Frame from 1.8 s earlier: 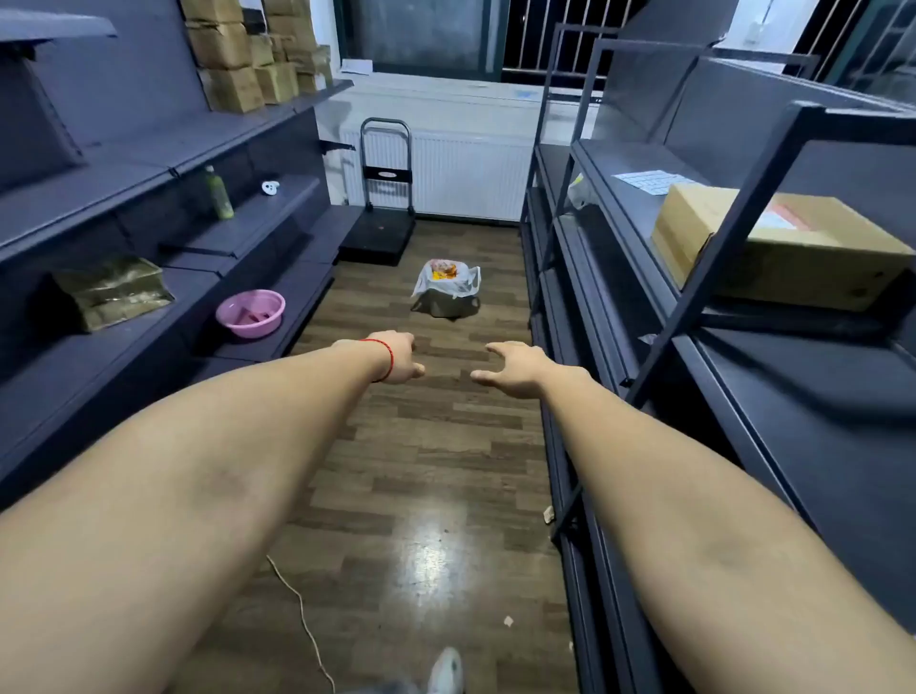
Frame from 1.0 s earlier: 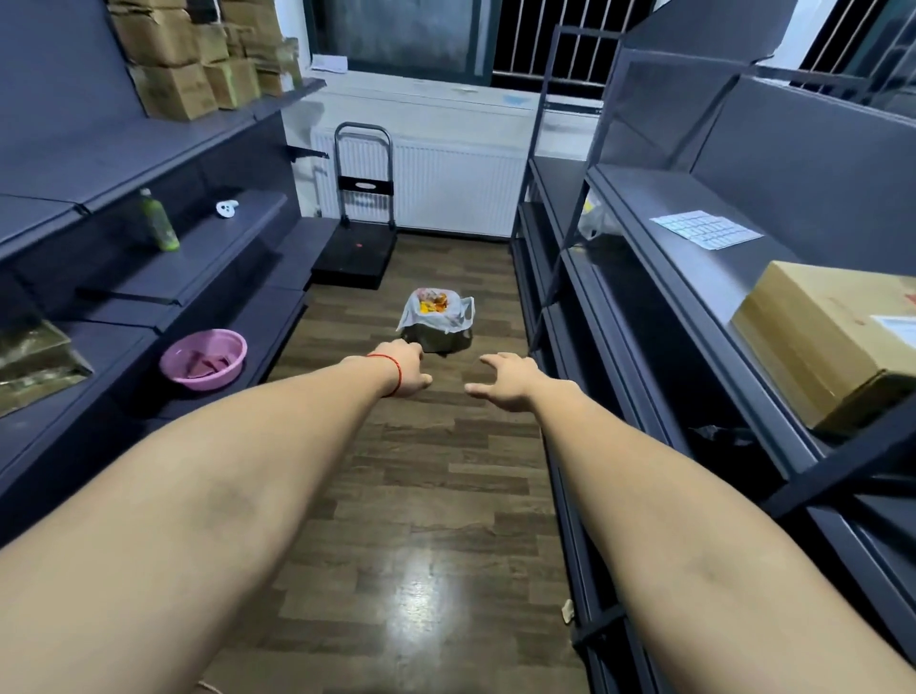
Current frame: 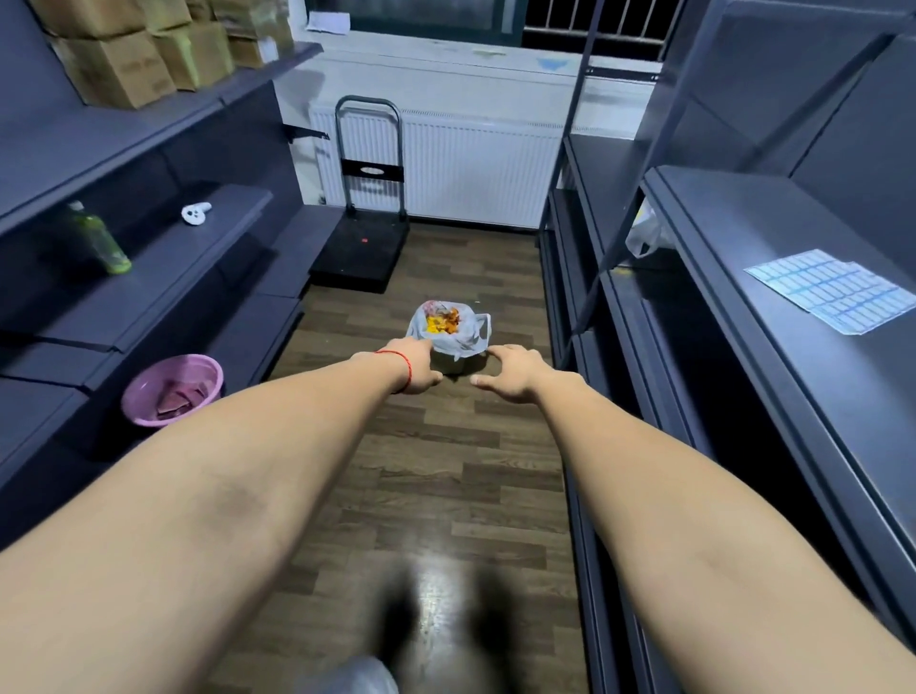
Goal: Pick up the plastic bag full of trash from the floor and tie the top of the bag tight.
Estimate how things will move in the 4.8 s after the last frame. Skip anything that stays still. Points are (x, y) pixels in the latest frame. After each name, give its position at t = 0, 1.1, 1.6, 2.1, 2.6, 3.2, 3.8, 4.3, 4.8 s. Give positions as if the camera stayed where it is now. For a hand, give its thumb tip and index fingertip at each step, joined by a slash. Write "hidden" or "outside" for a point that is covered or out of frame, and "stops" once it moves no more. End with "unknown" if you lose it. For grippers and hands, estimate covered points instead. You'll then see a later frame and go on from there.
left hand: (441, 375)/(425, 354) (435, 245)/(431, 238) (457, 220)/(450, 215) (450, 214)/(442, 210) (426, 223)/(422, 222) (422, 276)/(417, 272) (416, 325)/(413, 326) (416, 335)/(414, 333) (412, 339)/(409, 338)
right hand: (467, 377)/(490, 348) (461, 251)/(479, 241) (478, 219)/(489, 213) (469, 209)/(478, 208) (460, 219)/(468, 221) (478, 274)/(484, 274) (479, 316)/(480, 311) stops

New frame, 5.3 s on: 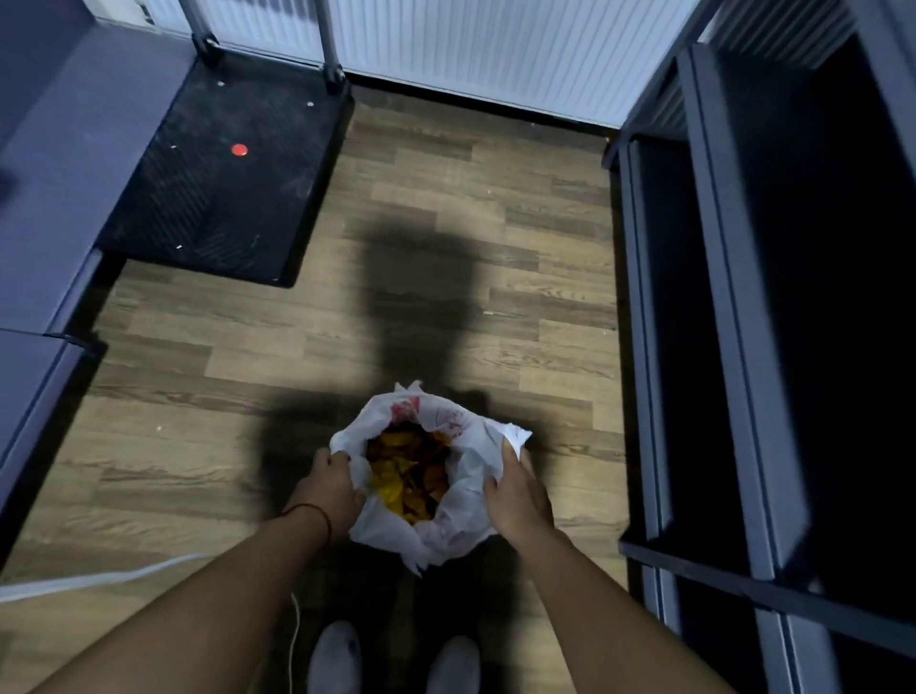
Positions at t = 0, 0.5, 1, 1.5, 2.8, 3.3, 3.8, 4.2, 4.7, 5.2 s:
white plastic bag full of trash: (421, 477) (443, 502) (437, 514) (428, 516) (420, 503) (413, 497) (416, 497) (411, 496) (408, 491) (398, 492)
left hand: (364, 485)/(344, 457) (387, 477)/(378, 480) (421, 473)/(432, 464) (417, 508)/(425, 458) (392, 514)/(393, 502) (390, 529)/(389, 514) (404, 482)/(398, 482) (408, 478)/(414, 475) (380, 466)/(366, 447) (288, 507)/(281, 507)
right hand: (490, 470)/(501, 428) (480, 509)/(485, 464) (431, 493)/(426, 472) (421, 462)/(419, 454) (420, 483)/(415, 459) (409, 491)/(420, 504) (426, 486)/(419, 476) (418, 468)/(419, 473) (452, 446)/(465, 431) (502, 463)/(503, 447)

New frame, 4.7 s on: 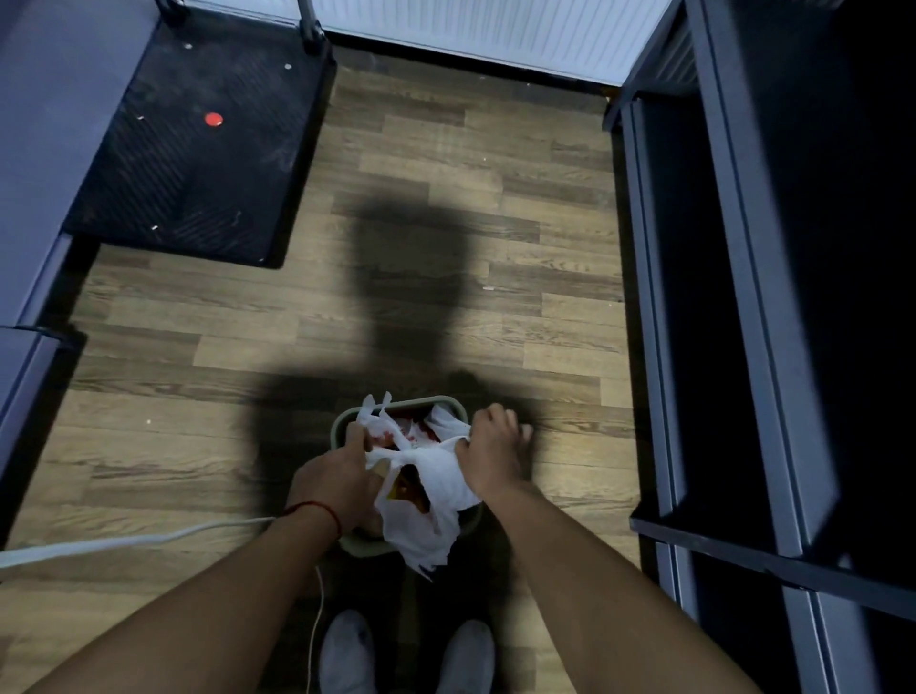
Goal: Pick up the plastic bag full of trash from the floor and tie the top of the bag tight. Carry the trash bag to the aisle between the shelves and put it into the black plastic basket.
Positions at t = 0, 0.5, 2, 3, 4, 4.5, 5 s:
left hand: (384, 454)/(368, 435) (288, 500)/(280, 501) (393, 450)/(393, 428) unknown
right hand: (461, 430)/(473, 413) (513, 445)/(512, 427) (383, 462)/(396, 413) unknown

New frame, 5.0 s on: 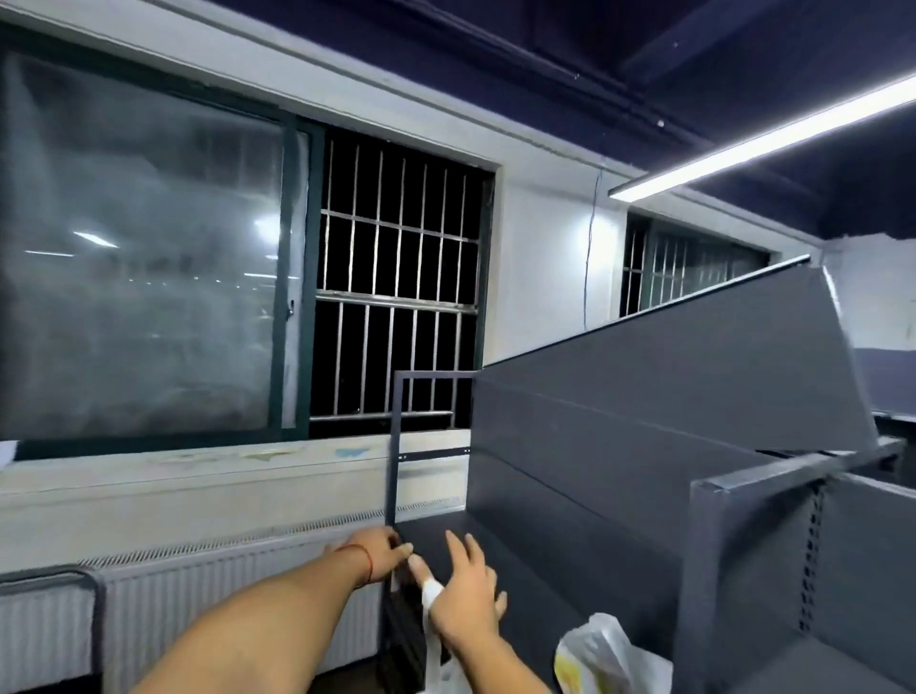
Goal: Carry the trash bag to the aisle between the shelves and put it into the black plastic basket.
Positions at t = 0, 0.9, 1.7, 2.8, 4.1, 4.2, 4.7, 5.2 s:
white plastic bag full of trash: (447, 678) outside hidden hidden hidden hidden hidden hidden
left hand: (410, 547)/(397, 552) (524, 608)/(519, 592) unknown
right hand: (413, 556)/(447, 527) (522, 600)/(583, 591) unknown

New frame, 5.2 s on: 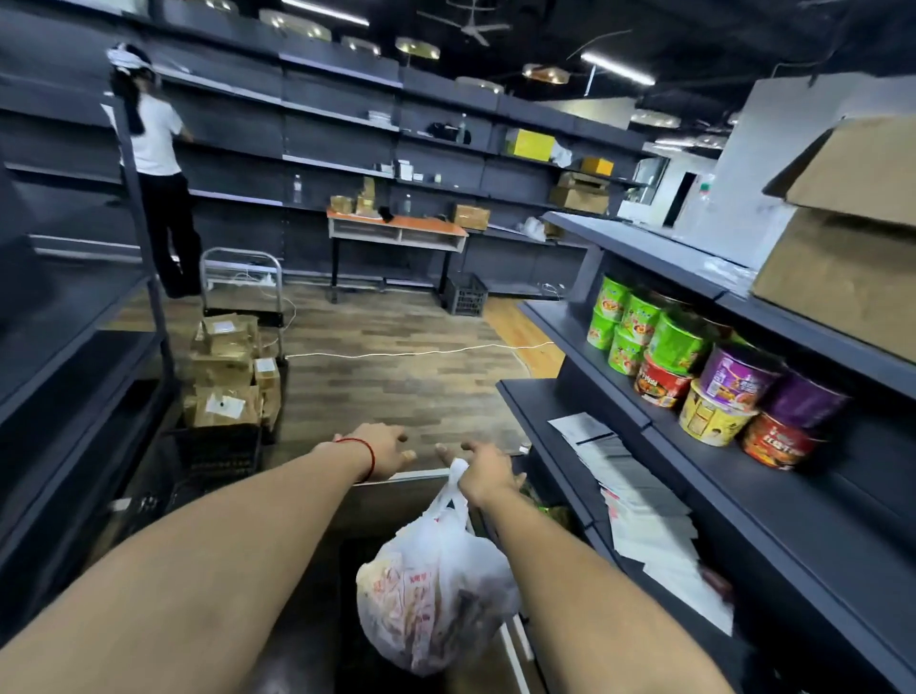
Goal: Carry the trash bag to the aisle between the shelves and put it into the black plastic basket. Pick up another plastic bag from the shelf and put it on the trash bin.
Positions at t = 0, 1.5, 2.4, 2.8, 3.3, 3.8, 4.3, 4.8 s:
white plastic bag full of trash: (435, 590) (420, 495) (382, 552) (390, 556) (390, 556) (390, 556) hidden hidden
left hand: (414, 452)/(403, 437) (401, 445)/(395, 442) (376, 502)/(370, 495) (384, 505)/(378, 499) (371, 412)/(361, 408) (342, 360)/(327, 357) (95, 451)/(48, 449) unknown
right hand: (440, 449)/(458, 449) (410, 461)/(425, 454) (385, 523)/(394, 516) (412, 536)/(408, 532) (395, 418)/(398, 406) (373, 358)/(371, 344) (167, 423)/(153, 397) unknown

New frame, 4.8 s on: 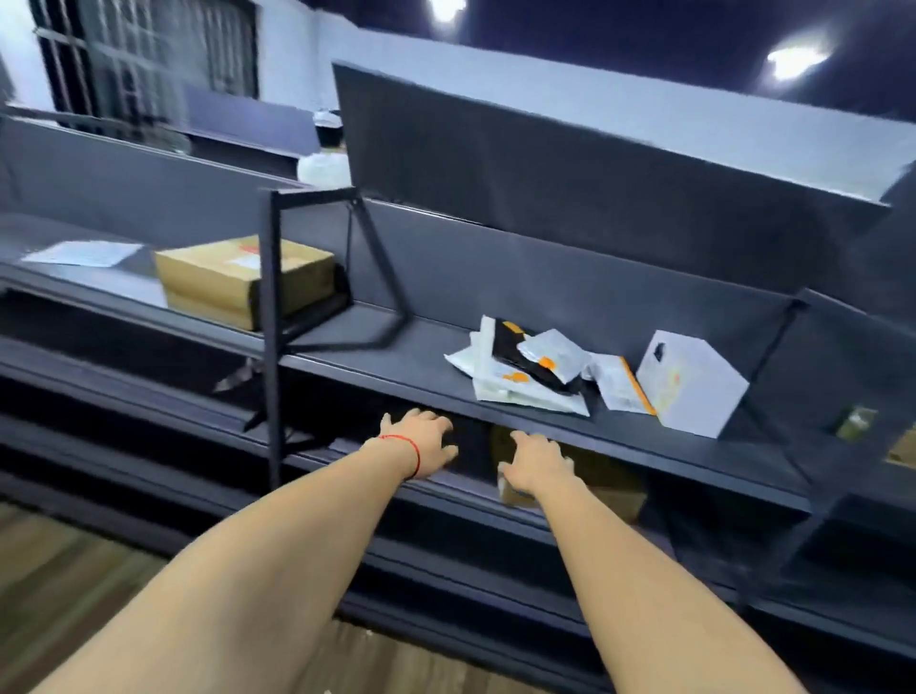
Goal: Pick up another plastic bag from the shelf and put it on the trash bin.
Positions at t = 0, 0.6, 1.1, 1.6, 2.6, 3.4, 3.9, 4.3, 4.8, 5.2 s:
left hand: (458, 448)/(452, 427) (174, 403)/(158, 390) (17, 365)/outside outside outside outside outside outside outside outside
right hand: (500, 464)/(515, 436) (245, 407)/(251, 382) (116, 363)/(104, 340) outside outside outside outside outside outside outside

